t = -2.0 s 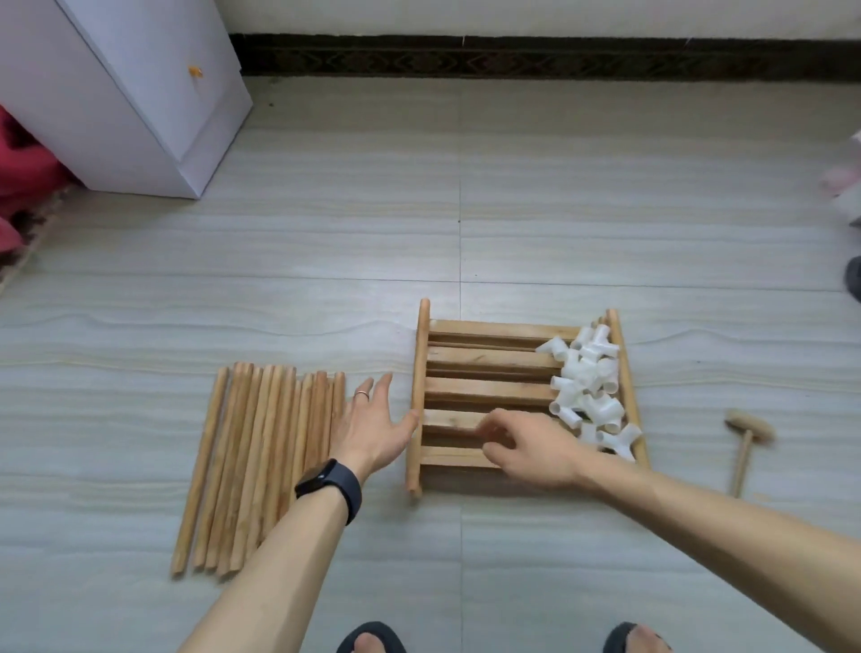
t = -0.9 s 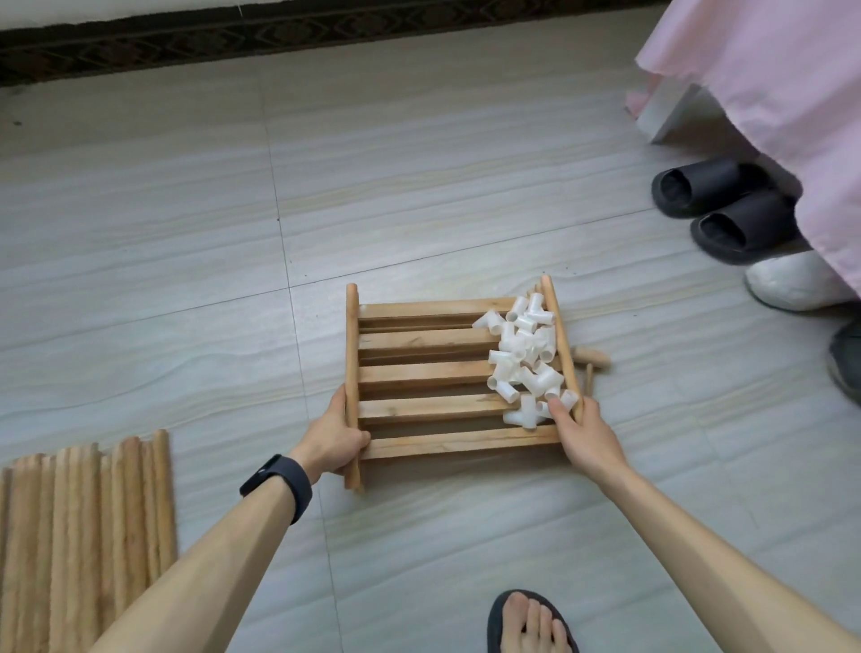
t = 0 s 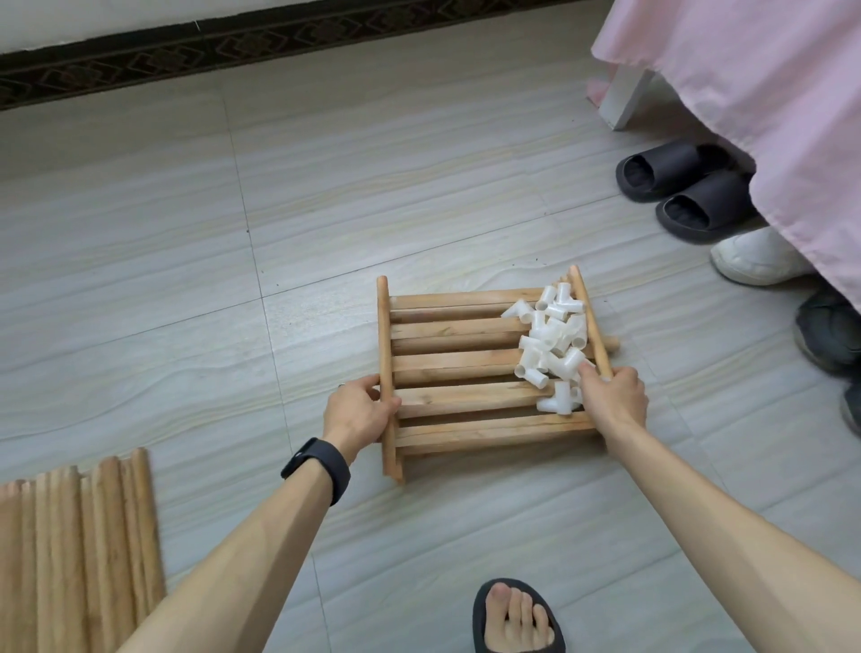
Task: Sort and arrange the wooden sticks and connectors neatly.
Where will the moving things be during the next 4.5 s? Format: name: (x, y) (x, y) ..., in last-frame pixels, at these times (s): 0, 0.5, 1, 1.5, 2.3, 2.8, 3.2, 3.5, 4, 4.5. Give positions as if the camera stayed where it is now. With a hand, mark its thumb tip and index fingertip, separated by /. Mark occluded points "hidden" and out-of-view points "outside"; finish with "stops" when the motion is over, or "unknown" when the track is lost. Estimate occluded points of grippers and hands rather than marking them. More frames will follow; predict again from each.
slatted wooden shelf panel: (487, 361) (300, 363) (264, 440) (286, 438) (300, 435) stops
handful of white plastic connectors: hidden hidden hidden (278, 406) (295, 412) (175, 462) outside outside outside outside
handful of white plastic connectors: hidden hidden hidden (333, 400) (340, 404) (260, 419) outside outside outside outside
handful of white plastic connectors: hidden hidden hidden hidden hidden hidden hidden hidden (276, 487) (324, 452)
left hand: (396, 394)/(391, 380) (179, 421)/(178, 400) (163, 508)/(155, 487) (209, 465)/(189, 440) (318, 427)/(307, 401) (220, 446)/(197, 424) outside outside outside (281, 505)/(278, 459)
right hand: (584, 364)/(606, 377) (415, 382)/(431, 371) (345, 439)/(356, 444) (350, 441)/(374, 389) (330, 404)/(327, 397) (244, 437)/(236, 429) outside outside outside (346, 465)/(339, 419)

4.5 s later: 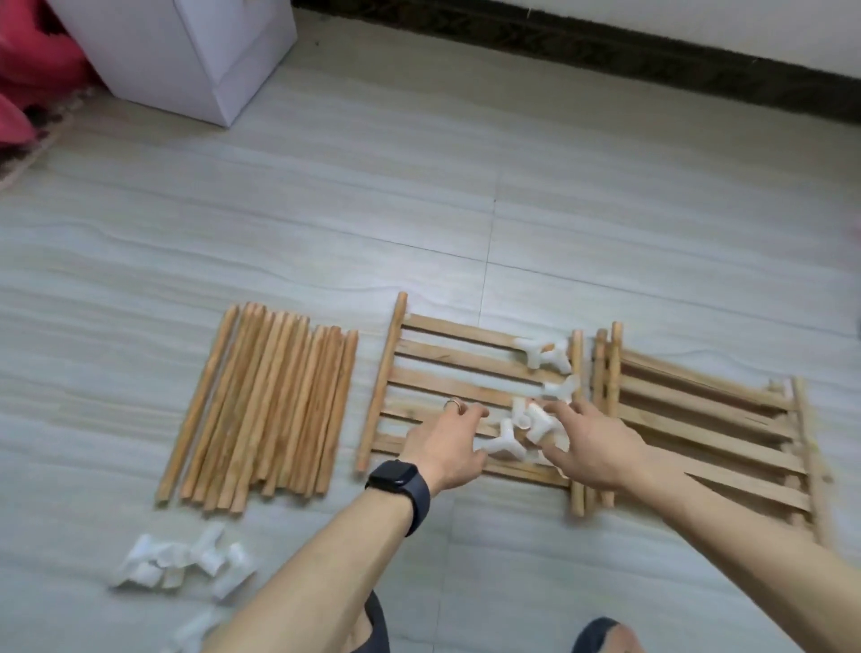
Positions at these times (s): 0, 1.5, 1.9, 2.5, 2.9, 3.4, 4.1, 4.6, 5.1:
white plastic corner connector: (503, 442) (373, 407) (115, 552) (134, 562) hidden hidden hidden hidden hidden
handful of white plastic connectors: (541, 424) (460, 419) (295, 513) (231, 545) hidden hidden hidden hidden hidden
white plastic corner connector: (535, 353) (535, 353) (535, 353) (535, 353) (535, 353) (535, 353) (561, 354) (514, 314) (165, 482)
white plastic corner connector: (562, 390) (562, 390) (562, 390) (562, 390) (562, 390) (562, 390) (560, 397) (548, 402) (325, 471)
left hand: (483, 445)/(486, 406) (388, 442)/(382, 424) (150, 567)/(129, 563) (144, 623)/(148, 614) (211, 517)/(209, 509) (478, 391)/(483, 367) (549, 355)/(572, 346) (524, 319)/(526, 304) (179, 486)/(170, 466)
right hand: (542, 444)/(543, 402) (455, 421)/(449, 412) (297, 512)/(290, 502) (240, 593)/(218, 535) (291, 535)/(264, 514) (559, 405)/(558, 373) (570, 394)/(572, 382) (555, 399)/(556, 393) (341, 460)/(346, 454)

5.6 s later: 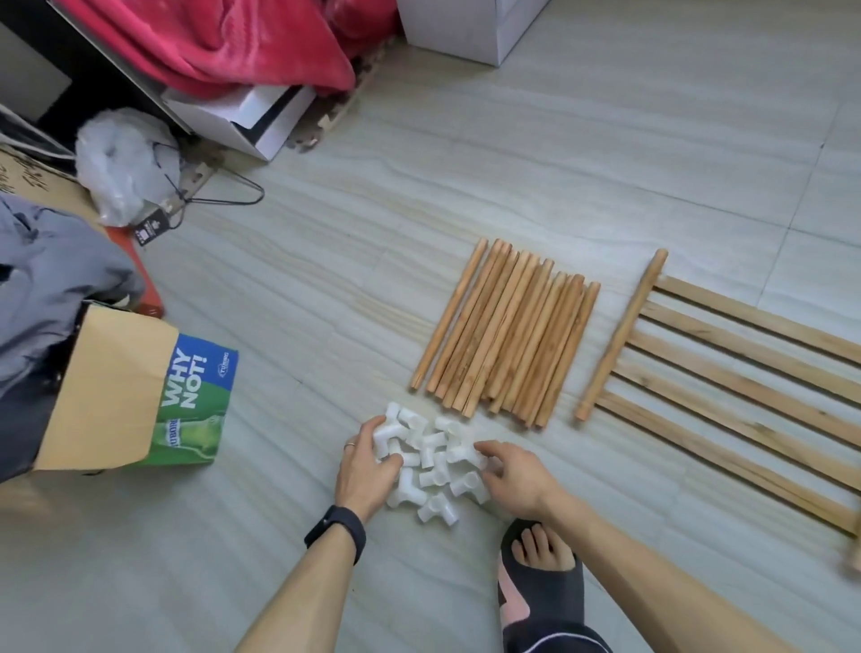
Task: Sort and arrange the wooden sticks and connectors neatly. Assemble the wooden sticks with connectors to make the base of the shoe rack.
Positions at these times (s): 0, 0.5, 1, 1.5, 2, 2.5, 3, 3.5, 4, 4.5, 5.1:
slatted wooden shelf panel: (747, 386) (747, 386) (747, 386) (754, 386) (818, 417) (840, 427) (829, 461) stops
white plastic corner connector: hidden hidden hidden hidden hidden hidden hidden (422, 425) (660, 357) (750, 394) (755, 370)
left hand: (394, 457)/(388, 416) (394, 454)/(391, 436) (578, 388)/(579, 371) (661, 423)/(672, 384) (694, 458)/(716, 414) (631, 424)/(708, 426) (550, 424)/(559, 396) (430, 431)/(427, 421) (642, 348)/(643, 347) (739, 363)/(729, 393) (752, 377)/(751, 359)
right hand: (485, 470)/(477, 444) (496, 479)/(478, 452) (688, 405)/(665, 386) outside outside outside (739, 461)/(753, 424) (664, 490)/(662, 435) (698, 436)/(687, 426) (749, 394)/(744, 380) (745, 374)/(743, 359)

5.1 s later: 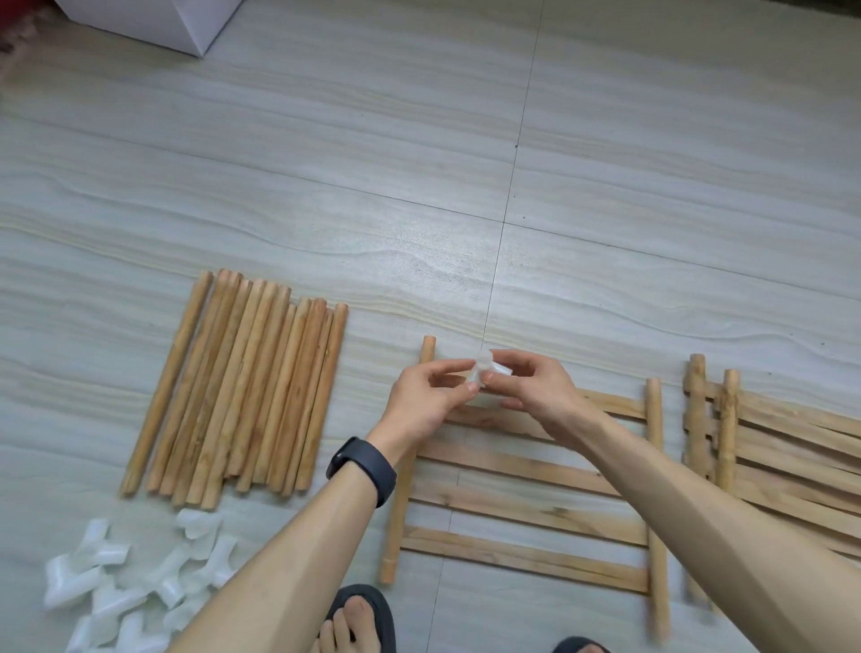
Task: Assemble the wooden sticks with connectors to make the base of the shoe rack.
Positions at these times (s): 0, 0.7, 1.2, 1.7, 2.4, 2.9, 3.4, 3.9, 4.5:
slatted wooden shelf panel: (531, 464) (531, 464) (531, 464) (531, 464) (518, 478) (520, 485) (523, 483) (523, 487) (535, 468)
white plastic corner connector: (486, 370) (443, 316) (433, 322) (431, 332) (438, 338) (442, 344) (444, 340) (443, 345) (433, 319)
left hand: (481, 380)/(478, 362) (433, 367)/(422, 339) (431, 370)/(418, 343) (432, 372)/(419, 346) (436, 376)/(425, 350) (438, 378)/(426, 351) (439, 379)/(427, 353) (439, 377)/(427, 351) (458, 325)/(455, 296)
right hand: (480, 376)/(479, 359) (439, 321)/(437, 306) (439, 325)/(433, 308) (415, 317)/(439, 321) (439, 318)/(456, 334) (437, 330)/(458, 336) (431, 318)/(455, 339) (428, 312)/(445, 334) (480, 448)/(492, 384)

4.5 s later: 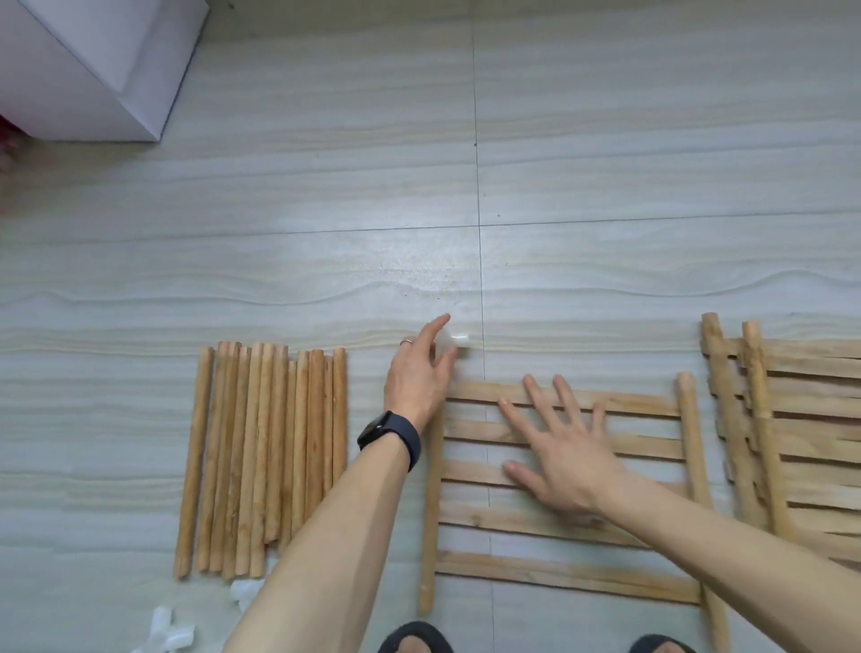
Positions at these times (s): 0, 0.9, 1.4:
left hand: (453, 344)/(445, 314) (208, 598)/(162, 583) (246, 588)/(235, 578)
right hand: (503, 460)/(502, 393) (440, 505)/(438, 437) (435, 546)/(431, 465)

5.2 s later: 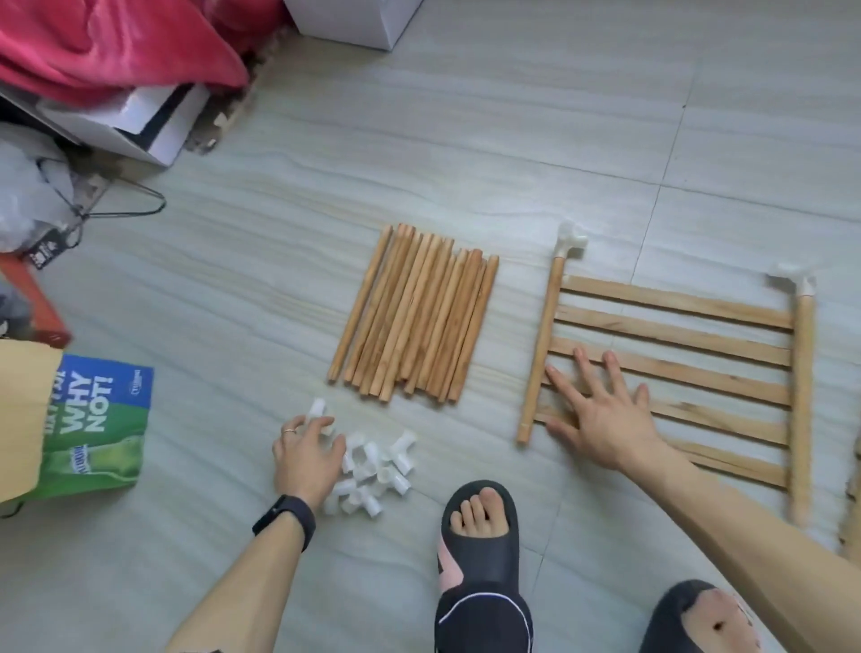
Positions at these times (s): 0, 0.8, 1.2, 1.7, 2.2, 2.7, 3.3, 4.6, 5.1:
slatted wooden shelf panel: (669, 372) (669, 372) (669, 372) (669, 372) (669, 372) (669, 372) (669, 372) (669, 372) (678, 352)
white plastic corner connector: (569, 241) (569, 241) (569, 241) (569, 241) (569, 241) (569, 241) (569, 241) (569, 241) (605, 222)
white plastic corner connector: (318, 415) (490, 464) (576, 501) (577, 459) (539, 452) (517, 458) (522, 458) (520, 441) (517, 423)
left hand: (340, 437)/(332, 423) (461, 410)/(450, 400) (567, 517)/(538, 469) (572, 466)/(553, 478) (532, 432)/(522, 457) (533, 423)/(512, 451) (514, 462)/(505, 455) (502, 451)/(514, 418) (517, 433)/(518, 378)
right hand: (544, 416)/(550, 362) (551, 415)/(552, 360) (554, 418)/(558, 367) (601, 464)/(588, 444) (535, 471)/(542, 448) (529, 461)/(530, 453) (534, 463)/(528, 451) (531, 448)/(535, 486) (542, 435)/(560, 421)

